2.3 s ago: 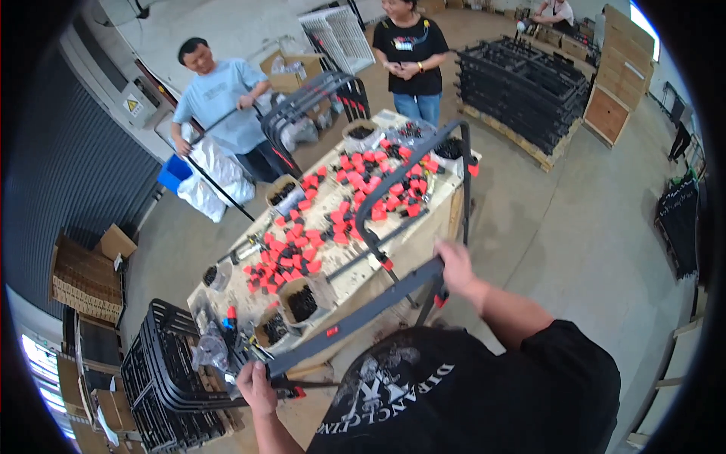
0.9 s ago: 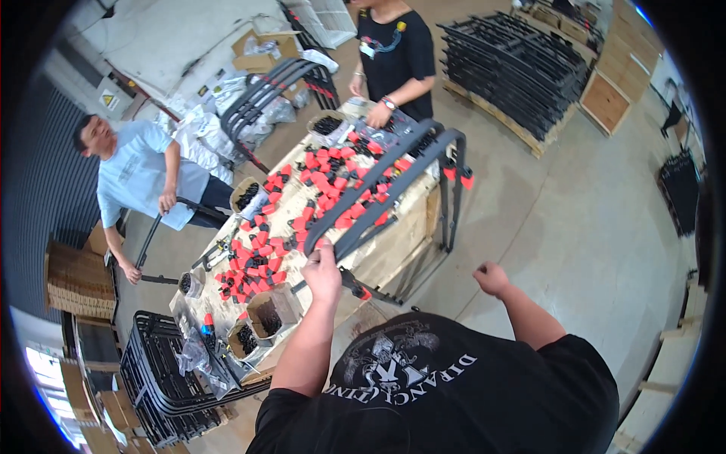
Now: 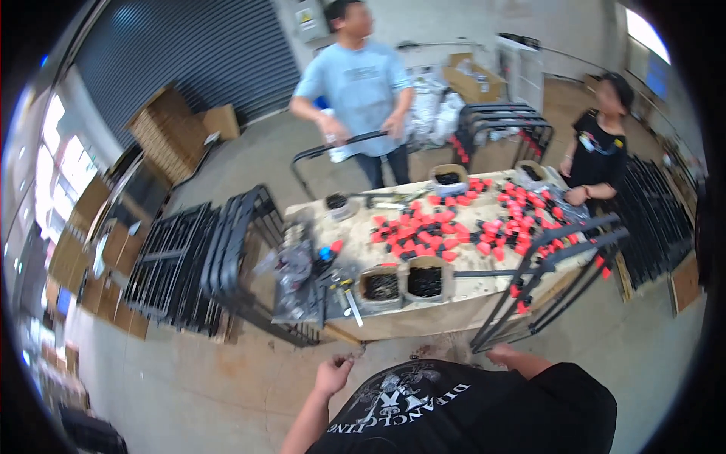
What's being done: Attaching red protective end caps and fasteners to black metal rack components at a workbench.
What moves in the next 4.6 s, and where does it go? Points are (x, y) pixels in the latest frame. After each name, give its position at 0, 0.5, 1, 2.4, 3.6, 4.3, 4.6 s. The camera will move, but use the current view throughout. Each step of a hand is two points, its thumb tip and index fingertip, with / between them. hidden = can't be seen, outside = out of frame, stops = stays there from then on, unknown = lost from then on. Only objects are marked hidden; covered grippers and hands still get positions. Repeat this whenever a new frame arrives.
black U-shaped metal frame: (216, 244) (216, 244) (217, 231) (225, 344) (354, 366) (373, 330) (366, 298)
left hand: (353, 360)/(350, 361) (245, 308)/(247, 310) (210, 264)/(205, 266) (258, 346)/(269, 355) (246, 367)/(255, 366) (265, 319)/(277, 326) (273, 295)/(284, 305)
right hand: (488, 355)/(492, 360) (444, 341)/(451, 344) (438, 344)/(443, 346) (446, 386)/(452, 389) (427, 358)/(431, 350) (451, 325)/(456, 320) (441, 295)/(444, 287)

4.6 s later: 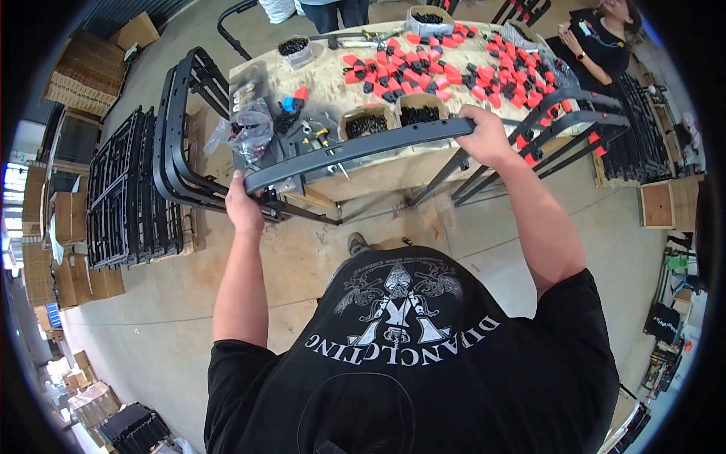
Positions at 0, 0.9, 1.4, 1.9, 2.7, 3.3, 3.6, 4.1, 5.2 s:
black U-shaped metal frame: (357, 148) (350, 125) (356, 129) stops
handful of black bolts: hidden hidden hidden hidden (464, 199) (489, 258) (492, 251) (496, 252) (463, 229)
left hand: (233, 175)/(250, 183) (229, 153)/(246, 157) (258, 235)/(266, 240) (295, 279)/(291, 282) (382, 131)/(377, 132) (389, 134)/(386, 134) (393, 129)/(389, 129) (387, 125)/(383, 127) (377, 142)/(372, 139)
right hand: (458, 135)/(461, 126) (410, 140)/(412, 134) (402, 126)/(405, 119) (404, 117)/(407, 119) (466, 180)/(467, 193) (491, 245)/(490, 251) (493, 238)/(491, 243) (497, 238)/(495, 243) (462, 211)/(464, 218)

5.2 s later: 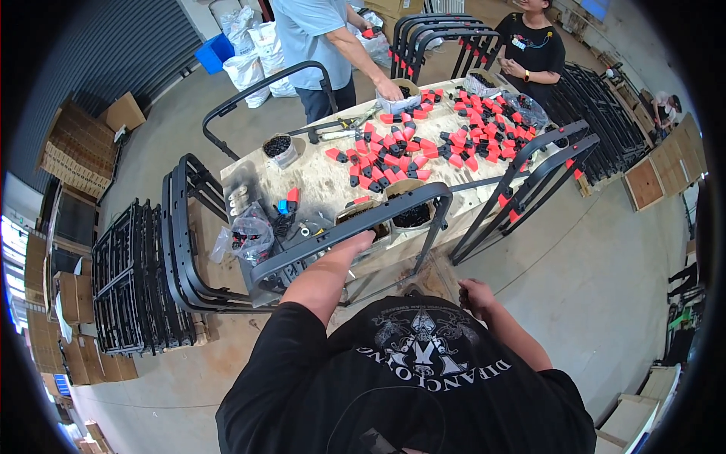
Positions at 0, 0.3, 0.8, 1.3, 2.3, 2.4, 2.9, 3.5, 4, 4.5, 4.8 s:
handful of black bolts: (464, 297) (482, 309) (491, 314) (463, 287) (452, 276) (457, 268) (485, 245) (514, 271) (509, 310) (503, 312) (502, 319)
handful of small black nuts: hidden hidden hidden hidden (350, 266) (354, 256) (375, 172) hidden hidden hidden hidden
left hand: (371, 234)/(366, 230) (379, 225)/(373, 217) (385, 221)/(381, 215) (368, 220)/(363, 221) (370, 267)/(368, 264) (374, 256)/(372, 252) (391, 166)/(385, 164) (350, 163)/(337, 159) (353, 157)/(337, 152) (356, 176)/(346, 171) (355, 168)/(351, 166)
right hand: (459, 281)/(462, 287) (479, 296)/(481, 301) (489, 302)/(491, 308) (460, 274)/(462, 280) (449, 264)/(444, 267) (452, 257)/(447, 260) (480, 238)/(477, 238) (514, 264)/(510, 261) (511, 304)/(508, 302) (505, 304)/(503, 303) (505, 311)/(504, 311)

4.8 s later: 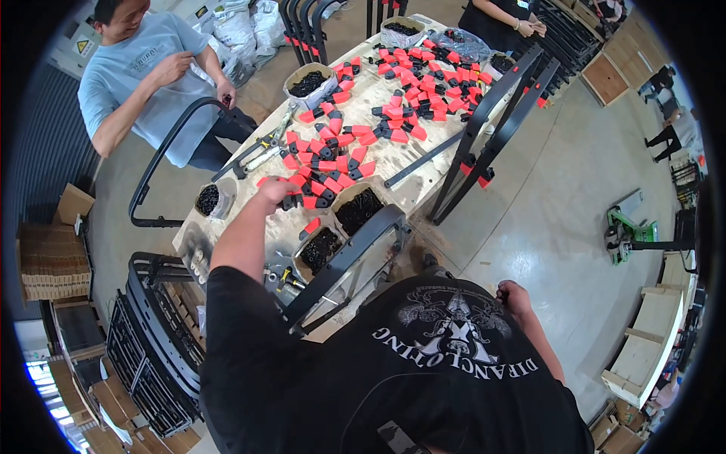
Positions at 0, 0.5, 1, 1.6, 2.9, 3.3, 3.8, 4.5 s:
red and black end cap: (288, 200) (306, 269) (351, 312) (380, 281) (428, 242) (427, 243) (422, 244) (375, 260)
red and black end cap: hidden (352, 274) (352, 283) (374, 250) (373, 229) stops
handful of black bolts: (501, 295) (484, 238) (472, 231) (474, 223) (445, 231) (450, 233) (453, 237) (463, 227)
left hand: (296, 189)/(292, 186) (340, 280)/(335, 249) (340, 290)/(339, 289) (364, 261)/(370, 258) (442, 242)/(432, 231) (436, 240)/(430, 234) (436, 244)/(430, 241) (384, 253)/(383, 257)
right hand: (502, 286)/(501, 286) (480, 229)/(480, 231) (464, 225)/(466, 226) (464, 216)/(469, 217) (446, 207)/(431, 226) (436, 223)/(438, 233) (437, 233)/(442, 242) (447, 215)/(449, 227)

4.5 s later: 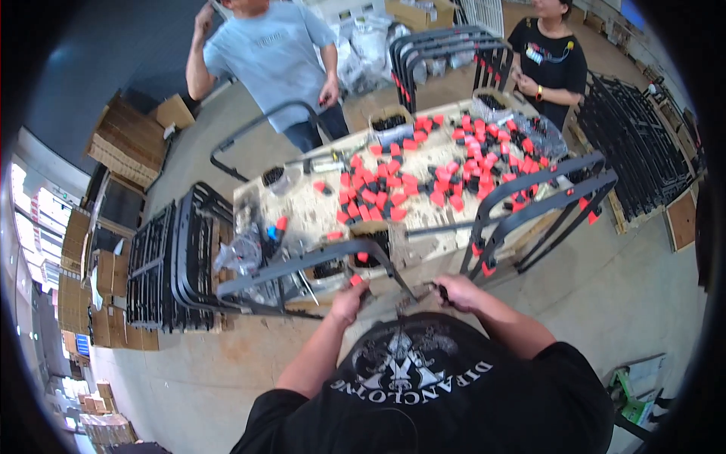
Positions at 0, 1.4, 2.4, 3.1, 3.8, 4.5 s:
red and black end cap: (357, 283) (396, 296) (397, 290) (393, 288) (393, 283) (393, 277)
handful of black bolts: (444, 295) (430, 289) (410, 277) (404, 282) (397, 288) (410, 296)
left hand: (367, 281)/(365, 284) (396, 293)/(402, 283) (397, 284)/(406, 278) (391, 285)/(396, 281) (397, 300)/(394, 289) (394, 293)/(390, 287)
right hand: (435, 278)/(432, 289) (421, 277)/(420, 287) (403, 265)/(403, 276) (392, 265)/(397, 279) (403, 258)/(384, 280) (394, 286)/(393, 292)

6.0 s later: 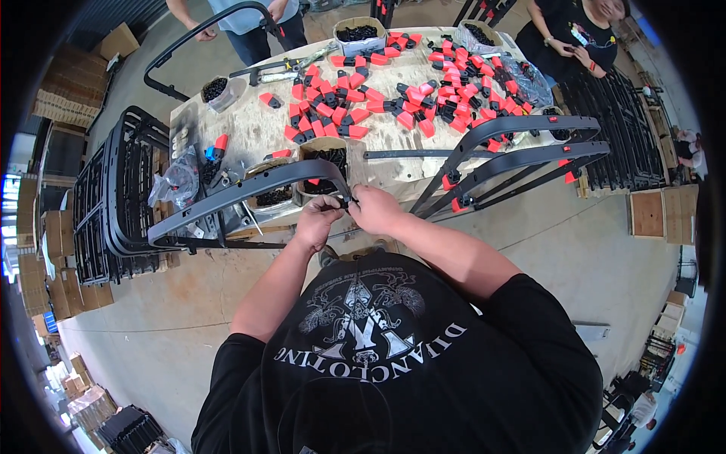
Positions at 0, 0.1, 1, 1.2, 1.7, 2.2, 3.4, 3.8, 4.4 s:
red and black end cap: (314, 182) (314, 182) (314, 182) (314, 182) (317, 184) hidden (245, 260) (232, 263) (209, 267)
handful of black bolts: hidden hidden hidden hidden (379, 227) (407, 240) (236, 267) (231, 272) (196, 268)
left hand: (339, 209)/(337, 205) (333, 204)/(330, 201) (340, 203)/(340, 209) (337, 206)/(338, 210) (319, 189)/(317, 173) (323, 172)/(313, 170) (244, 277)/(240, 260) (233, 277)/(229, 268) (195, 259)/(199, 261)

